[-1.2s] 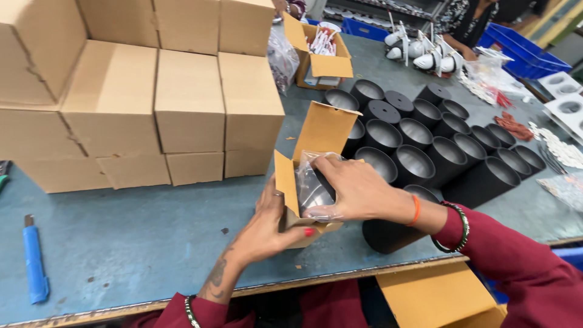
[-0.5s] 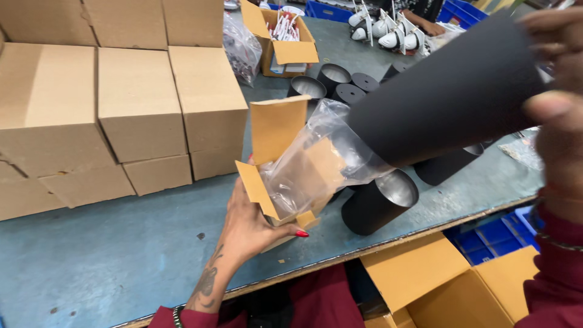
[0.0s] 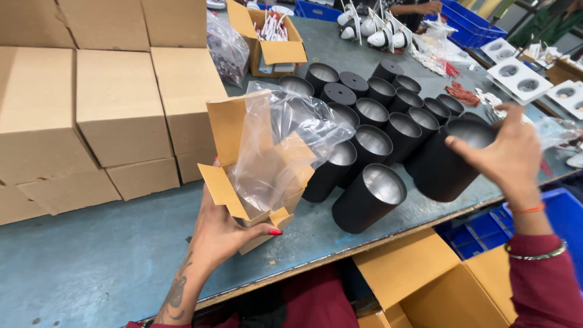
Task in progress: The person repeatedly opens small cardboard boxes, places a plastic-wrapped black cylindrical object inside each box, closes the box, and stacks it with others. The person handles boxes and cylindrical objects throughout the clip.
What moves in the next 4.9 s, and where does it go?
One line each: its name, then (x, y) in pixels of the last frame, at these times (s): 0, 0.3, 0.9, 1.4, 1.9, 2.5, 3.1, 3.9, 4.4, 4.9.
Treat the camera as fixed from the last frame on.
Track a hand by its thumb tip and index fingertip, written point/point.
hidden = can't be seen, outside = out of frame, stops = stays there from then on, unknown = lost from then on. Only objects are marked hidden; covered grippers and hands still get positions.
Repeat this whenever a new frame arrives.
small cardboard box: (260, 196) (256, 195) (263, 195) (266, 194) (270, 198) (274, 208) (268, 204) stops
black metal cylinder: (454, 161) (416, 167) (426, 169) stops
clear plastic bag: (282, 146) (281, 151) (271, 162) (258, 184) (268, 168) (270, 190) hidden hidden hidden hidden
left hand: (278, 234)/(216, 156) (276, 237)/(219, 156) (276, 239)/(221, 163) (270, 233)/(221, 165) (276, 238)/(250, 171) (270, 242)/(258, 184) (269, 242)/(226, 162) (256, 216)/(240, 169) (280, 245)/(239, 170) (277, 231)/(241, 174)
right hand: (453, 141)/(502, 114) (414, 157)/(445, 136) (288, 240)/(278, 189) (240, 262)/(266, 225) (272, 231)/(274, 218) (290, 175)/(289, 152) (288, 209)/(291, 195) (290, 225)/(291, 207) (292, 218)/(291, 207) (282, 222)/(291, 208)

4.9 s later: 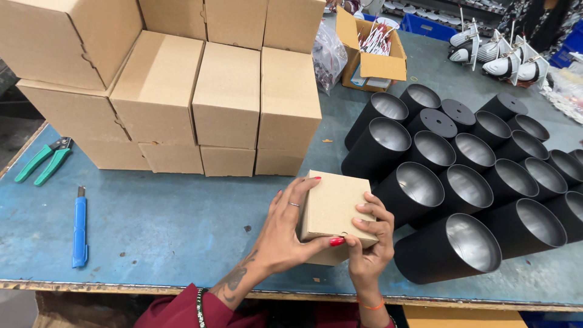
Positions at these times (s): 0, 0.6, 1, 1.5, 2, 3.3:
small cardboard box: (337, 215) (344, 234) (245, 64) (158, 43) (187, 53) hidden
left hand: (337, 244)/(316, 179) (339, 276)/(370, 202) (270, 154)/(178, 71) (204, 103)/(98, 54) (221, 122)/(175, 74) (382, 315)/(406, 267)
right hand: (345, 238)/(356, 226) (386, 282)/(363, 249) (342, 239)/(342, 235) (327, 253)/(328, 254) (332, 256)/(333, 258) (416, 292)/(415, 289)

